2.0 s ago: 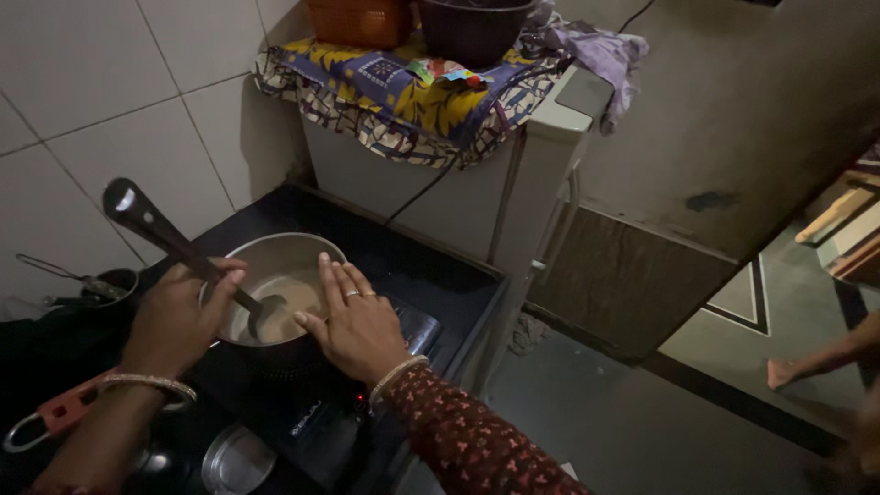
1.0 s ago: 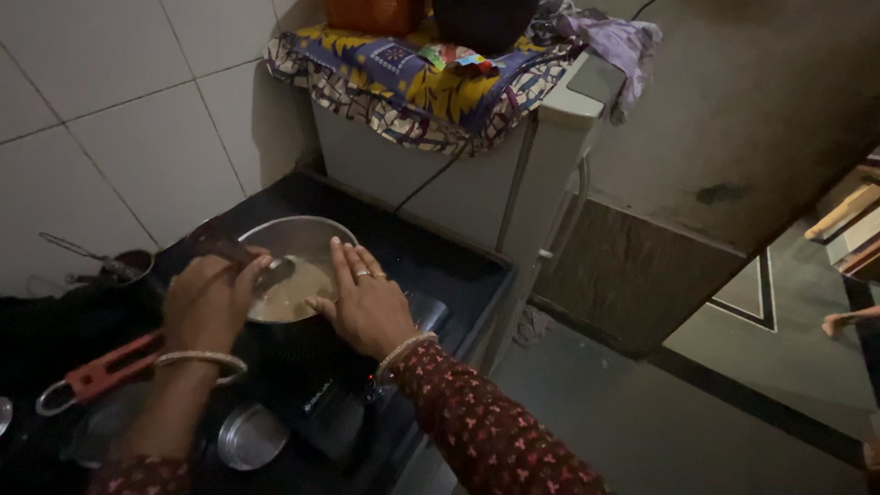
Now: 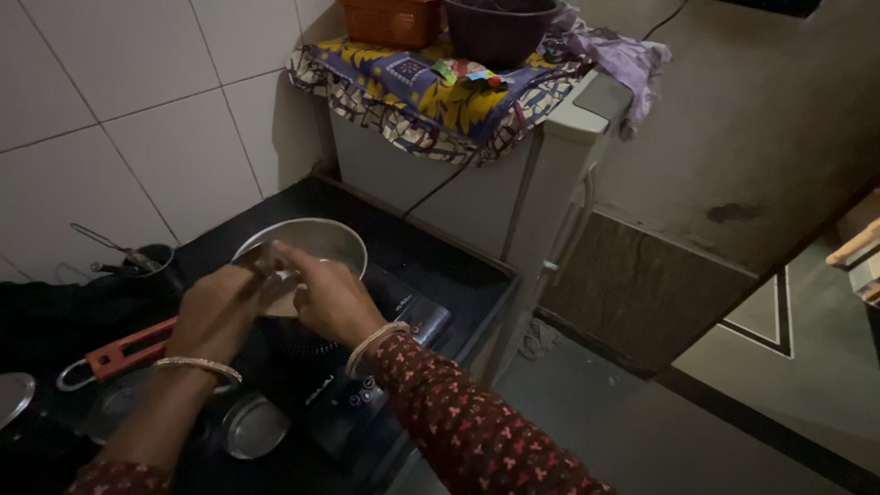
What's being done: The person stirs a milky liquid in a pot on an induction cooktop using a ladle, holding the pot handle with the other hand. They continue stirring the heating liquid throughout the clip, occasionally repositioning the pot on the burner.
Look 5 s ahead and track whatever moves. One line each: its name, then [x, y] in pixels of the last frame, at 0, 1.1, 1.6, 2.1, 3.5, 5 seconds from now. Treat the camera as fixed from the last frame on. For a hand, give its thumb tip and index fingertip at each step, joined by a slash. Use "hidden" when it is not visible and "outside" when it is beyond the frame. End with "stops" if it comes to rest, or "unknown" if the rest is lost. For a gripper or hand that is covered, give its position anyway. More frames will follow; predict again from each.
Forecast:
steel ladle with dark handle: [274, 264] [304, 271] [325, 248] [321, 247] [289, 257] [297, 241]
left hand: [283, 290]/[268, 282] [307, 319]/[240, 261] [258, 345]/[220, 276] [239, 331]/[212, 306] [216, 310]/[214, 312] [216, 309]/[211, 320]
right hand: [302, 296]/[274, 241] [302, 275]/[299, 267] [322, 249]/[313, 229] [324, 247]/[317, 231] [285, 254]/[281, 240] [292, 240]/[289, 229]

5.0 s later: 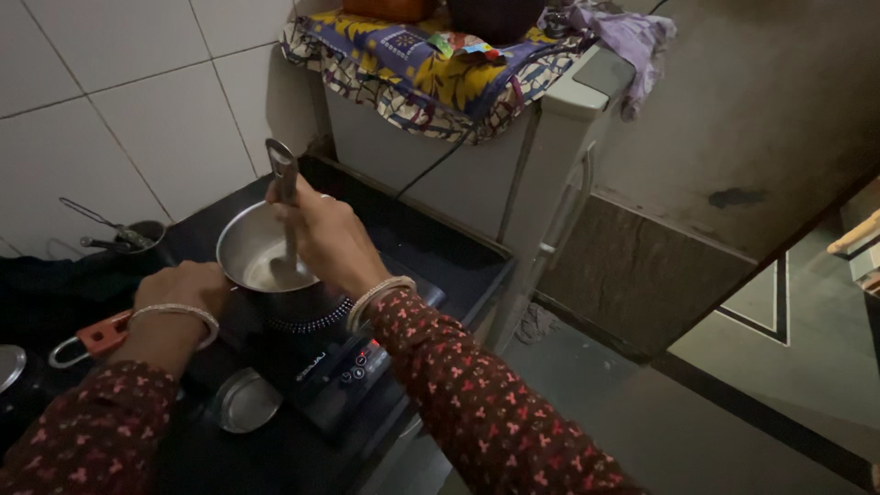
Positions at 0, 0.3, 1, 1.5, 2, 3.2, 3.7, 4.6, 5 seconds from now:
steel ladle with dark handle: [287, 213] [271, 236] [293, 225] [301, 224] [284, 241] [307, 225] [310, 222] [329, 216] [308, 229]
left hand: [209, 284]/[204, 295] [207, 290]/[206, 291] [220, 306]/[203, 303] [224, 305]/[209, 298] [221, 305]/[208, 299] [228, 305]/[211, 293] [225, 305]/[211, 297] [225, 307]/[210, 296] [217, 302]/[208, 296]
right hand: [282, 212]/[280, 201] [267, 229]/[255, 207] [283, 228]/[281, 206] [302, 226]/[295, 218] [280, 241]/[280, 230] [314, 233]/[299, 230] [299, 242]/[295, 211] [319, 227]/[319, 224] [298, 242]/[293, 233]

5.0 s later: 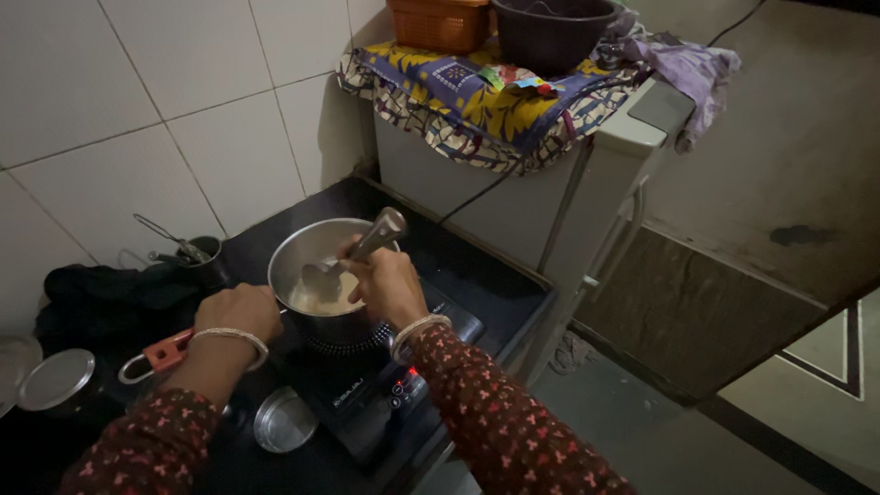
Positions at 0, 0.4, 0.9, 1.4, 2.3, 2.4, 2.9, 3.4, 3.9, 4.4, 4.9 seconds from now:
steel ladle with dark handle: [356, 253] [377, 243] [371, 243] [375, 242] [372, 240] [367, 244] [380, 237] [368, 236] [351, 246] [352, 233] [358, 245]
right hand: [346, 266]/[342, 257] [370, 249]/[363, 246] [361, 255]/[358, 251] [362, 250]/[362, 236] [364, 253]/[361, 241] [356, 258]/[355, 248] [375, 241]/[373, 235] [358, 247]/[361, 244] [348, 254]/[347, 247] [340, 254]/[343, 246] [358, 256]/[353, 254]

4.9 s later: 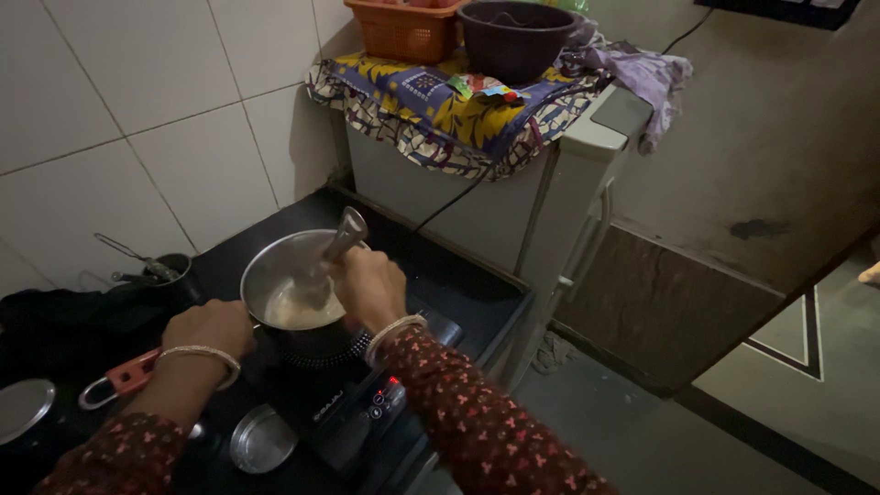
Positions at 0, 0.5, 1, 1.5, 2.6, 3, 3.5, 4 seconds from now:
steel ladle with dark handle: [331, 257] [332, 251] [324, 270] [350, 262] [346, 274] [334, 279] [362, 267] [339, 277]
right hand: [331, 267]/[327, 266] [325, 264]/[323, 256] [322, 283]/[318, 270] [342, 267]/[337, 261] [335, 277]/[336, 270] [328, 283]/[325, 271] [363, 274]/[359, 261] [338, 280]/[332, 271]

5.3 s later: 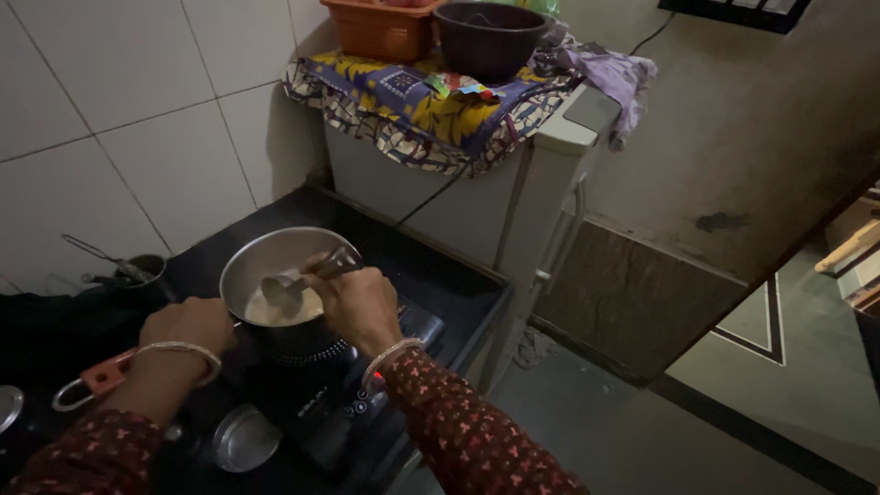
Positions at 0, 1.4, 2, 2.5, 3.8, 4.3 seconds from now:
steel ladle with dark handle: [311, 275] [329, 263] [298, 274] [318, 270] [302, 266] [293, 284]
left hand: [223, 339]/[210, 332] [229, 343]/[212, 334] [222, 345]/[208, 342] [221, 337]/[212, 334] [227, 348]/[213, 353] [227, 338]/[217, 346]
right hand: [308, 278]/[302, 268] [338, 284]/[331, 261] [299, 283]/[291, 279] [315, 279]/[307, 264] [294, 296]/[298, 280] [289, 296]/[279, 279]

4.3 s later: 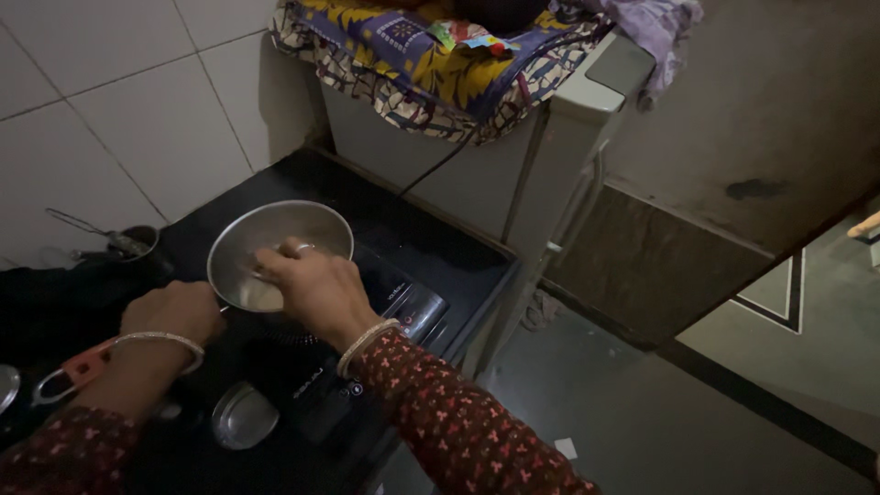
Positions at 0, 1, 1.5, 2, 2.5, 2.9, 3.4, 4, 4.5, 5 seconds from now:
steel ladle with dark handle: [272, 264] [269, 261] [262, 247] [266, 259] [253, 255] [250, 261] [241, 242] [266, 236] [243, 234] [267, 244]
left hand: [209, 315]/[200, 323] [199, 324]/[189, 329] [203, 312]/[193, 327] [207, 315]/[201, 316] [189, 327]/[192, 326] [186, 316]/[193, 313] [202, 307]/[203, 315] [193, 320]/[196, 319] stops
right hand: [268, 277]/[257, 259] [275, 272]/[256, 255] [264, 270]/[260, 255] [275, 265]/[254, 248] [253, 272]/[242, 258] [262, 273]/[247, 246] [234, 249]/[233, 236] [275, 258]/[263, 228] [238, 268]/[237, 241] [256, 251]/[257, 234]

